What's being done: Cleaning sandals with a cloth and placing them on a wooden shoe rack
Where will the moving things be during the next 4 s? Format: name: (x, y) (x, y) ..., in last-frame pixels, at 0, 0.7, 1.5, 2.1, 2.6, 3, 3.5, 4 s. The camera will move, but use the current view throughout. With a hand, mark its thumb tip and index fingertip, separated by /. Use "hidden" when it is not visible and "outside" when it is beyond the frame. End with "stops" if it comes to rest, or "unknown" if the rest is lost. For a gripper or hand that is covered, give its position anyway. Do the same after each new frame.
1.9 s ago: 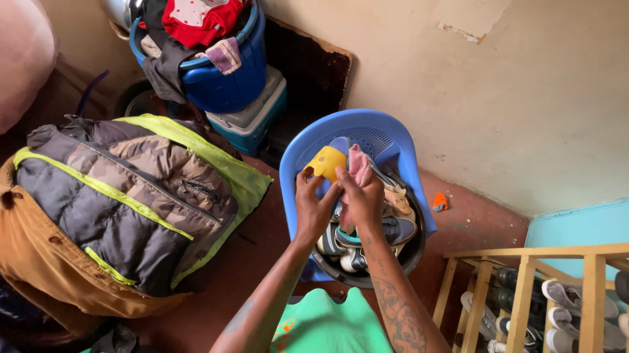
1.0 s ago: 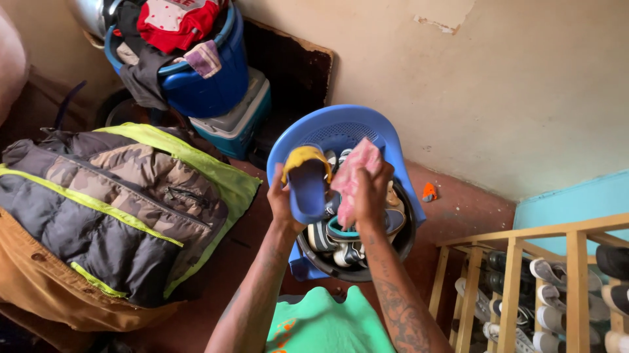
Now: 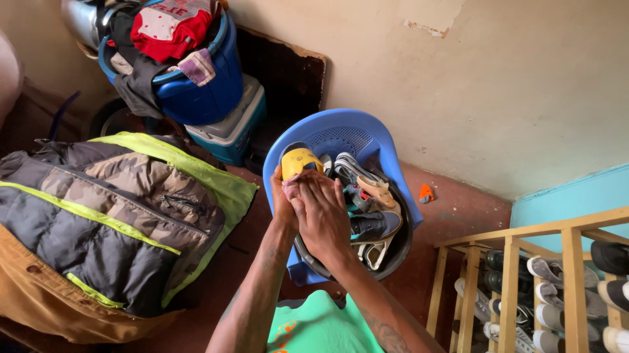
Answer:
blue slide sandal with yellow strap: (302, 169) (301, 175) (311, 184) (319, 192) (308, 186) (314, 201) (305, 186) (300, 176)
pink cloth: (307, 178) (291, 189) (301, 155) (351, 142) (335, 152) (296, 164) (353, 148) (317, 195)
left hand: (280, 165)/(301, 167) (278, 167)/(300, 165) (314, 176)/(318, 158) (303, 171)/(323, 173) (285, 162)/(307, 164) (291, 166)/(303, 164) (287, 163)/(290, 162) (276, 168)/(294, 170)
right hand: (292, 199)/(299, 181) (293, 206)/(293, 191) (307, 157)/(309, 142) (345, 117)/(343, 138) (325, 149)/(325, 151) (292, 164)/(281, 167) (352, 150)/(353, 143) (293, 224)/(298, 201)

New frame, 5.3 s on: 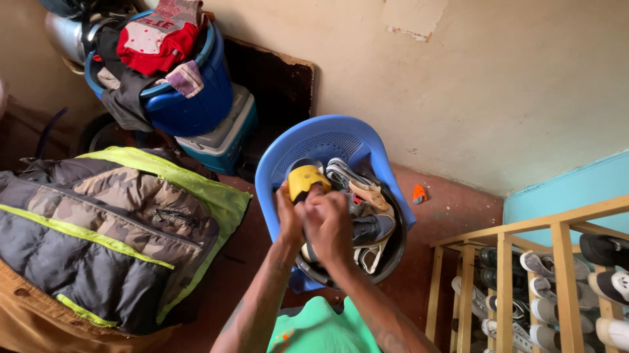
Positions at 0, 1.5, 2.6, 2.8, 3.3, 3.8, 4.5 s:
blue slide sandal with yellow strap: (308, 187) (304, 178) (305, 176) (311, 176) (293, 180) (303, 173) (287, 181)
pink cloth: (313, 196) (302, 192) (293, 197) (308, 158) (294, 197) (295, 157) (286, 208)
left hand: (287, 174)/(306, 178) (287, 166)/(304, 168) (286, 169)/(305, 169) (294, 174)/(315, 173) (273, 169)/(297, 172) (279, 172)/(293, 169) (259, 172)/(272, 173)
right hand: (296, 209)/(311, 203) (262, 222)/(293, 192) (262, 217)/(288, 192) (272, 195)/(300, 189) (254, 245)/(282, 207) (267, 201)/(295, 189) (255, 245)/(277, 208)

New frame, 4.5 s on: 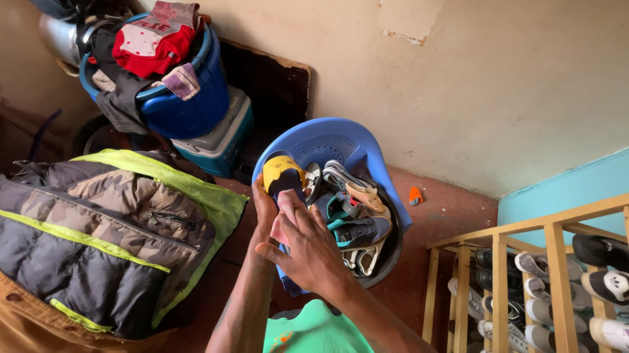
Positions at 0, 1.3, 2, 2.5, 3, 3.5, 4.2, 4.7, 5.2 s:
blue slide sandal with yellow strap: (286, 183) (288, 189) (303, 192) (316, 194) (292, 188) (295, 180) (289, 182) (299, 180) (284, 186)
pink cloth: (285, 211) (332, 185) (296, 150) (322, 151) (312, 186) (287, 200) (290, 201) (294, 166) (286, 198)
left hand: (258, 175)/(271, 176) (261, 170)/(293, 166) (299, 180)/(307, 169) (302, 179)/(319, 176) (267, 167)/(295, 162) (274, 175)/(296, 170) (271, 175)/(290, 176) (285, 181)/(304, 167) (267, 181)/(281, 180)
right hand: (254, 247)/(277, 210) (334, 197)/(329, 184) (296, 162)/(293, 145) (324, 152)/(314, 148) (318, 206)/(307, 172) (293, 202)/(292, 188) (275, 244)/(275, 213) (266, 223)/(279, 196) (263, 234)/(277, 222)

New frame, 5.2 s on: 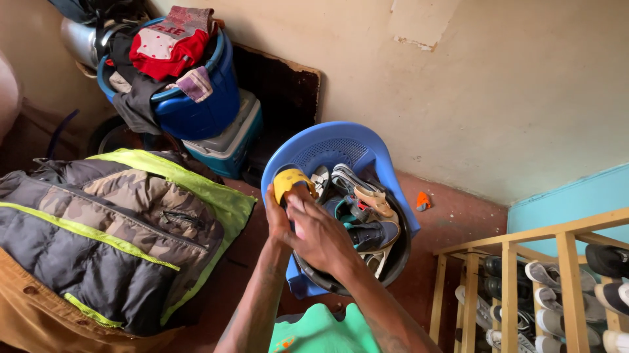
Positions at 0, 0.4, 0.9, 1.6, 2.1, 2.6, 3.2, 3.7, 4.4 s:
blue slide sandal with yellow strap: (292, 185) (296, 182) (290, 184) (290, 192) (292, 198) (294, 202) (298, 207) (263, 196) (255, 208)
pink cloth: (295, 196) (299, 195) (292, 195) (316, 192) (321, 193) (279, 175) (287, 162) (284, 245) (274, 261)
left hand: (275, 180)/(289, 179) (281, 173)/(297, 176) (276, 179)/(289, 182) (263, 185)/(297, 170) (261, 182)/(297, 171) (298, 193)/(287, 170) (289, 198)/(296, 185) (241, 183)/(261, 169) (248, 213)/(238, 181)
right hand: (272, 232)/(286, 220) (264, 239)/(285, 200) (265, 236)/(280, 207) (316, 201)/(322, 178) (317, 198)/(320, 179) (284, 203)/(285, 177) (280, 163)/(278, 160) (286, 201)/(280, 203) (268, 248)/(263, 234)

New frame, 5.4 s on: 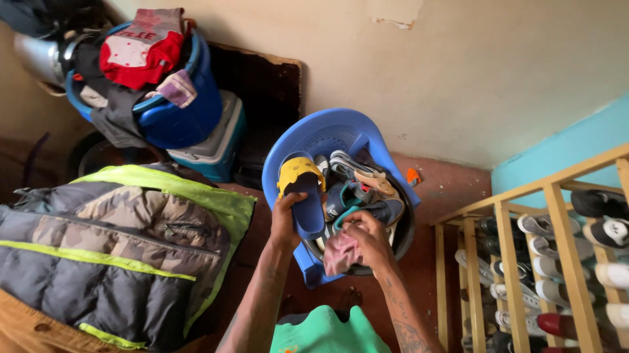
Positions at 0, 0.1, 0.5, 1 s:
blue slide sandal with yellow strap: (304, 193) (316, 188) (367, 174) (431, 159)
pink cloth: (341, 252) (344, 260) (365, 249) (427, 232)
left hand: (314, 189)/(308, 181) (326, 187)/(319, 176) (369, 179)/(364, 174) (420, 181)/(408, 162)
right hand: (345, 225)/(341, 226) (345, 222)/(344, 233) (373, 214)/(374, 224) (436, 200)/(432, 200)

